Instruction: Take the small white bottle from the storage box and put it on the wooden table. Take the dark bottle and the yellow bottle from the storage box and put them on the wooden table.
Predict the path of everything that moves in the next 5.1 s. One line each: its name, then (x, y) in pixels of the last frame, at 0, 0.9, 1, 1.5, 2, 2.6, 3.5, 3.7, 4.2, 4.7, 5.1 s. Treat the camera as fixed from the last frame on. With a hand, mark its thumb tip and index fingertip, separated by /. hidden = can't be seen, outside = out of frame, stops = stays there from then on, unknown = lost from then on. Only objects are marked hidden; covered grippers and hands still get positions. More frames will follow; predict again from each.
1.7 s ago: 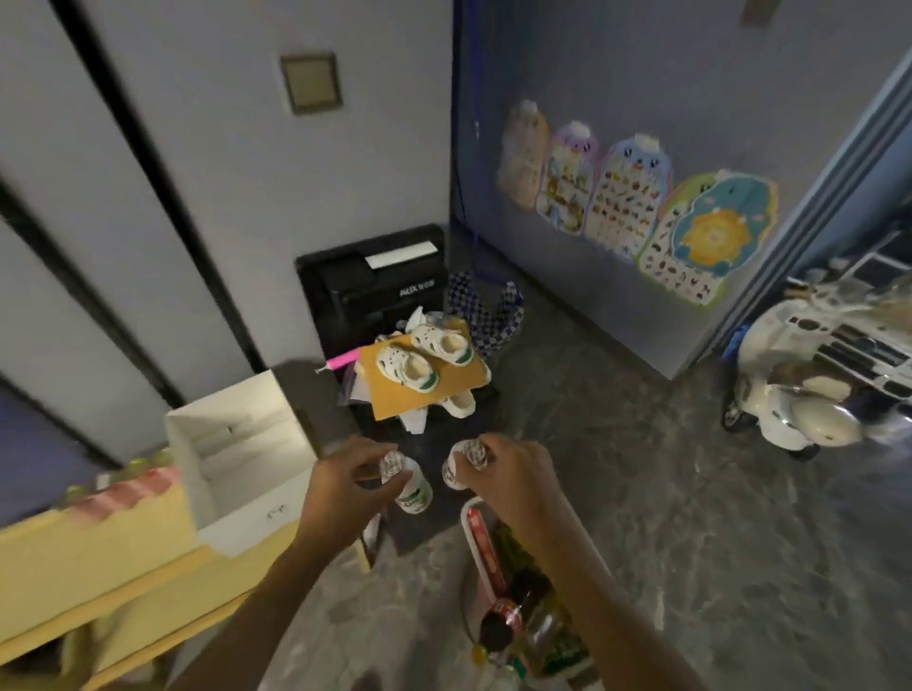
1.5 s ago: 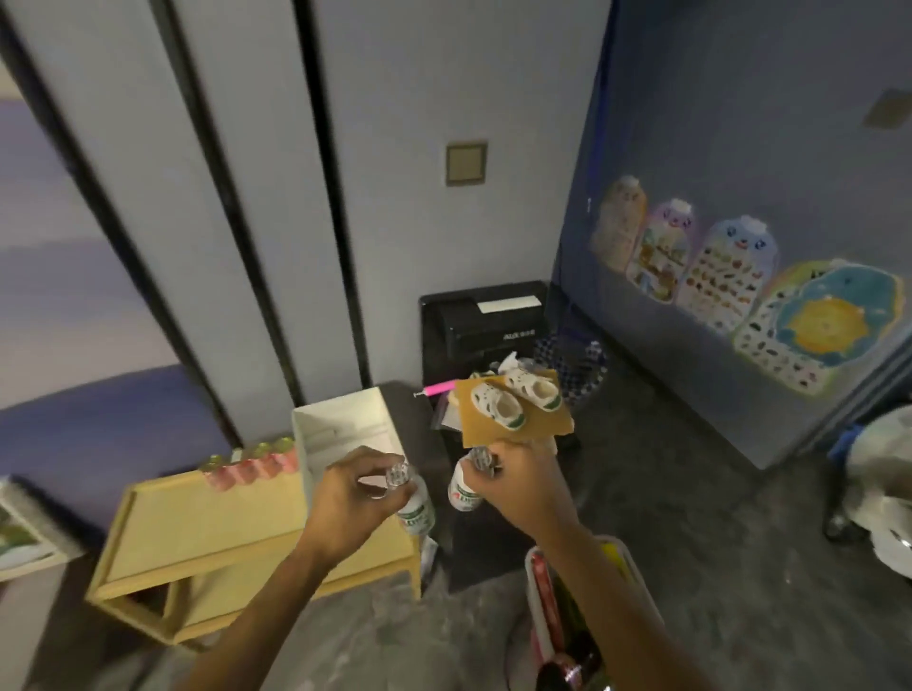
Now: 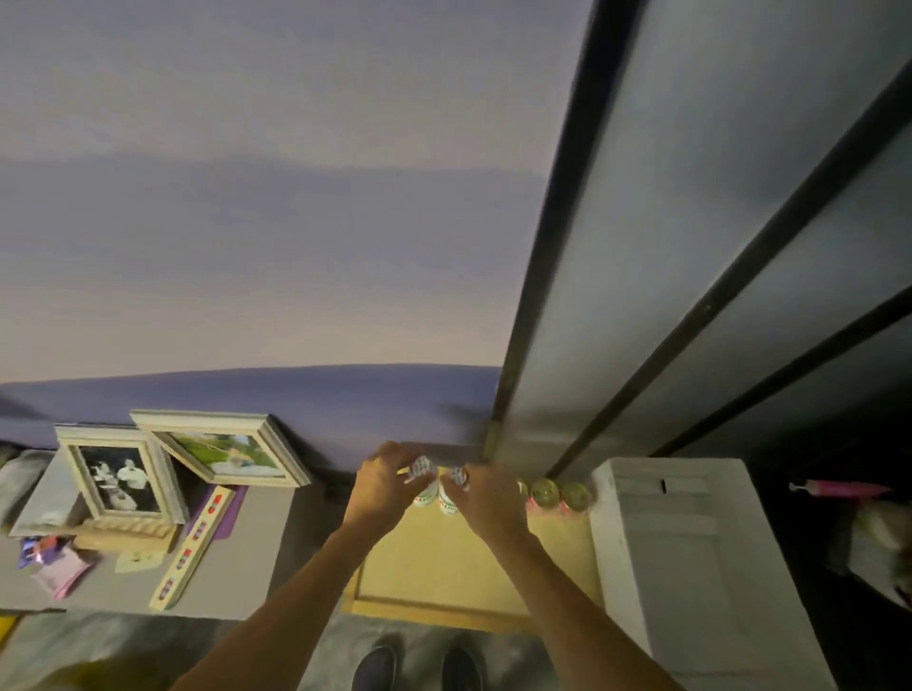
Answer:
left hand: (430, 473)/(425, 453) (430, 482)/(420, 459) (429, 474)/(413, 450) (378, 451)/(333, 382) outside/(474, 613) unknown
right hand: (443, 469)/(465, 477) (433, 470)/(452, 460) (435, 464)/(459, 444) (488, 470)/(585, 401) outside unknown

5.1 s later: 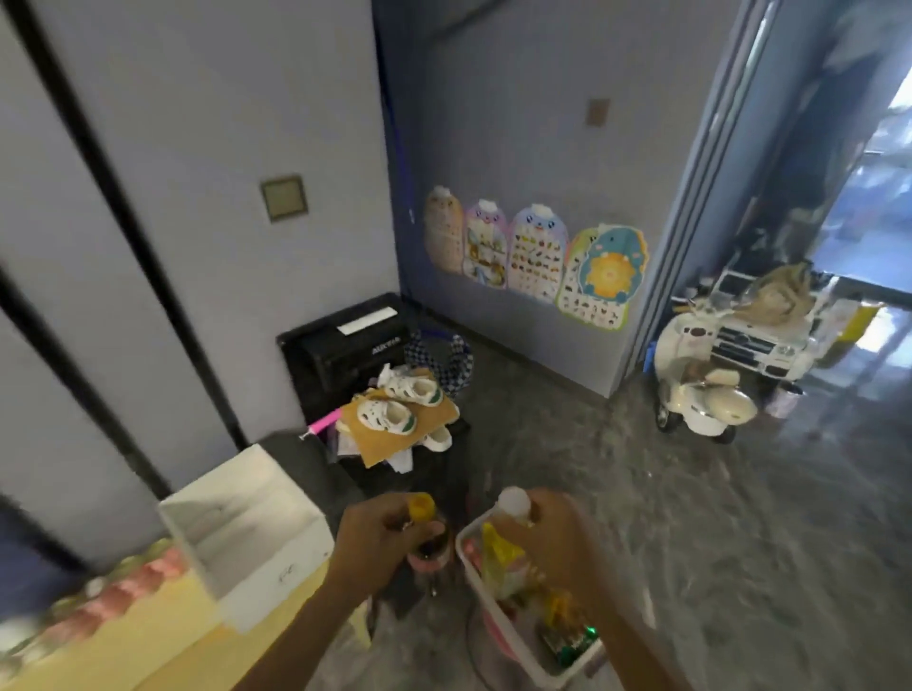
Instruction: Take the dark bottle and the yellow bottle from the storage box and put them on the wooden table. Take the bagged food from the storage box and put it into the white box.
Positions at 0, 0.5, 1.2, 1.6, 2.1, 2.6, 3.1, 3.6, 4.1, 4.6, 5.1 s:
dark cola bottle with yellow cap: (428, 543) (97, 672) (37, 636) (111, 595) (119, 588) (112, 594) stops
yellow drink bottle with white cap: (503, 546) (222, 585) (113, 587) (154, 567) (166, 564) (160, 570) stops
left hand: (436, 528)/(437, 510) (88, 628)/(80, 615) (32, 612)/(23, 605) (106, 576)/(99, 567) (111, 574)/(102, 554) (13, 517)/outside outside outside (314, 582)/(303, 520) (547, 600)/(496, 545) (534, 516)/(501, 503)
right hand: (496, 508)/(511, 519) (178, 555)/(217, 543) (64, 573)/(106, 565) (115, 555)/(147, 557) (121, 563)/(151, 554) (89, 491)/(143, 447) (39, 429)/(131, 367) (95, 510)/(214, 430) (478, 605)/(578, 547) (628, 640)/(696, 612) (559, 543)/(594, 539)

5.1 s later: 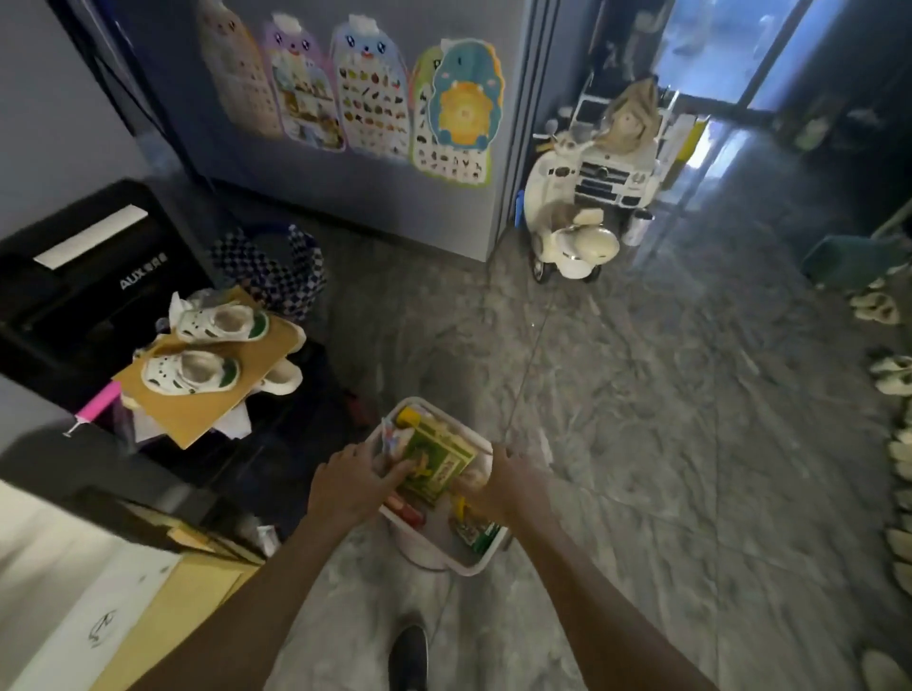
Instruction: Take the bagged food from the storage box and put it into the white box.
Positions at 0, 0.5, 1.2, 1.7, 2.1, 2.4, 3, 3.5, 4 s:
white and red Oishi snack bag: (393, 442) (405, 442) (414, 395) (299, 331) (11, 434) outside outside outside outside
green snack bag: (435, 459) (433, 454) (447, 438) (420, 317) (207, 338) outside outside outside (25, 535)
left hand: (413, 457)/(376, 440) (396, 445)/(404, 435) (401, 403)/(388, 410) (288, 358)/(264, 368) (19, 463)/outside outside outside outside outside
right hand: (450, 475)/(489, 448) (438, 458)/(451, 428) (470, 435)/(473, 432) (456, 320)/(472, 327) (256, 330)/(259, 314) (11, 419)/(17, 398) outside outside/(18, 507) outside

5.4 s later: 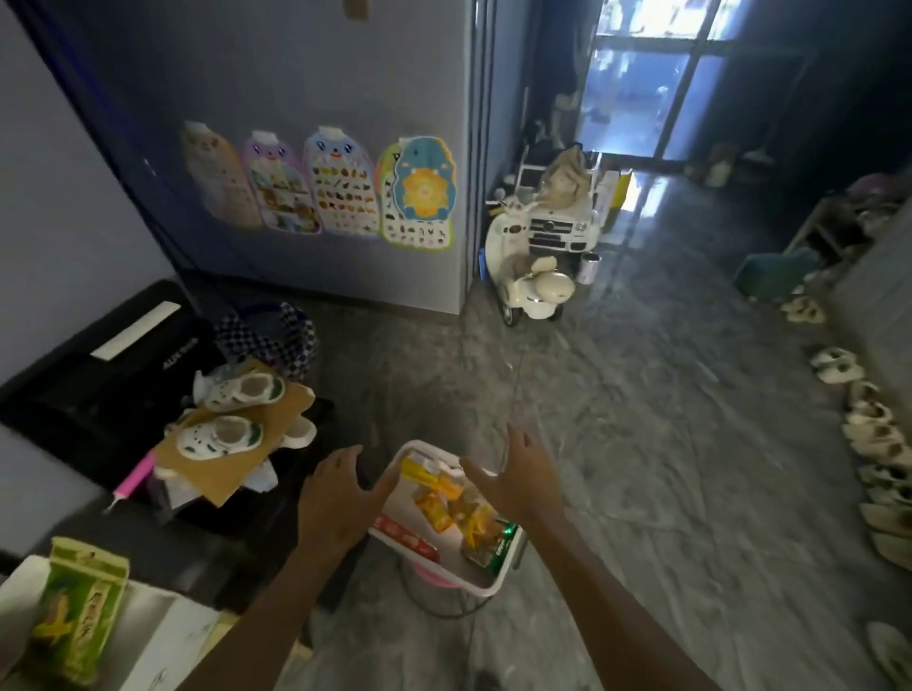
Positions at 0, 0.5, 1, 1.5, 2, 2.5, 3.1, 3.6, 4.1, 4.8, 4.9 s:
long red snack packet: (406, 537) (406, 537) (408, 551) (424, 496) (386, 386) (47, 507) outside (82, 681) (52, 690) outside outside
yellow and clear pastry bag: (477, 523) (477, 523) (468, 514) (476, 471) (470, 354) (214, 378) outside (29, 641) (40, 636) (53, 630) (53, 630)
left hand: (401, 462)/(359, 449) (425, 519)/(403, 501) (385, 539)/(386, 529) (403, 495)/(408, 483) (350, 396)/(357, 382) outside outside outside/(55, 686) outside/(9, 686) outside outside
right hand: (461, 453)/(508, 419) (466, 504)/(499, 481) (463, 522)/(472, 496) (463, 479)/(485, 457) (459, 380)/(486, 337) (222, 422)/(234, 353) outside outside/(17, 605) outside/(21, 591) outside outside

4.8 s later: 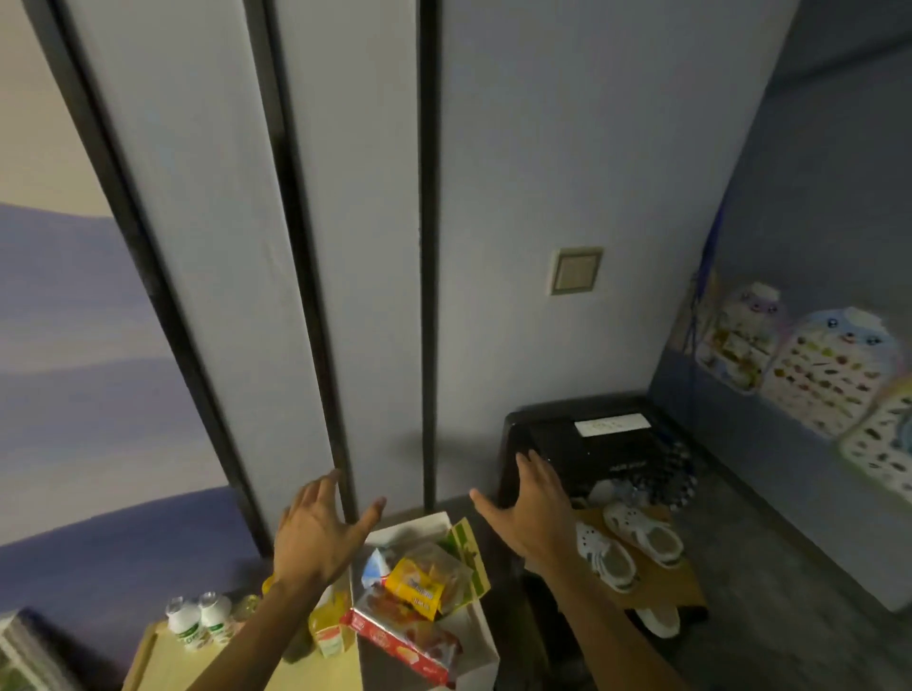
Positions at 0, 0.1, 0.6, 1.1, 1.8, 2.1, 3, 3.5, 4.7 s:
yellow and clear pastry bag: outside outside outside outside outside outside outside (680, 650) (376, 544)
green-edged noodle snack packet: outside outside outside outside outside outside outside outside (421, 553)
left hand: (384, 495)/(340, 466) (394, 496)/(352, 464) (633, 638)/(592, 564) outside outside outside outside (641, 611)/(652, 624) (388, 559)/(381, 549)
right hand: (469, 485)/(521, 444) (488, 493)/(545, 455) outside outside outside outside outside outside (429, 549)/(443, 549)

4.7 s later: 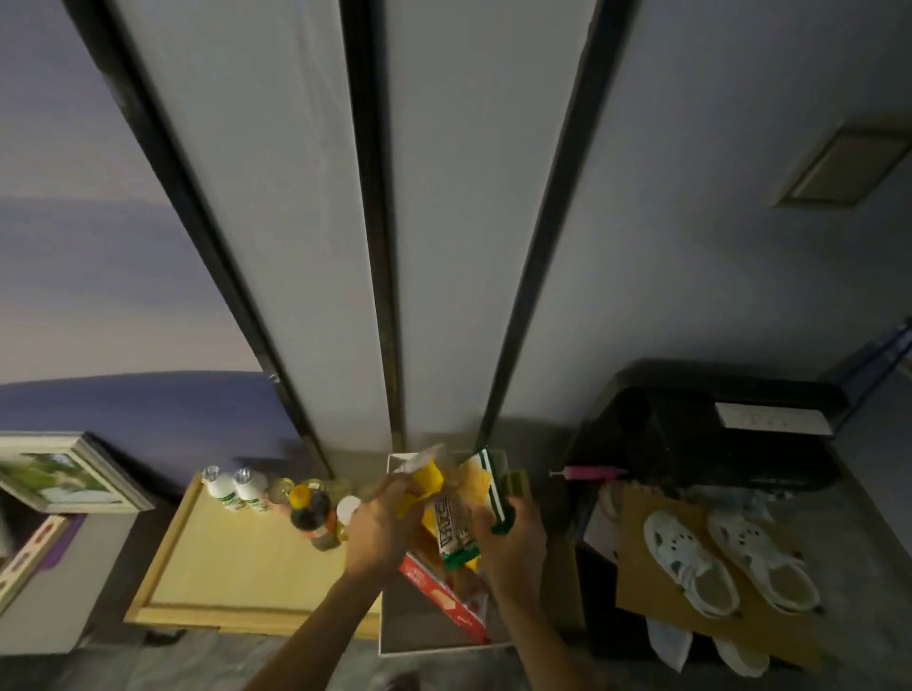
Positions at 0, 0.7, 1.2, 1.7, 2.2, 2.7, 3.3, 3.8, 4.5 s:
yellow and clear pastry bag: (419, 480) (407, 518) stops
green-edged noodle snack packet: (469, 506) (468, 525) (477, 528) stops
left hand: (429, 502)/(423, 486) (424, 568)/(415, 540) (476, 512)/(436, 448) (766, 687)/(710, 532) outside outside outside outside outside
right hand: (479, 502)/(495, 502) (476, 524)/(503, 516) (574, 505)/(626, 459) outside outside outside outside outside outside

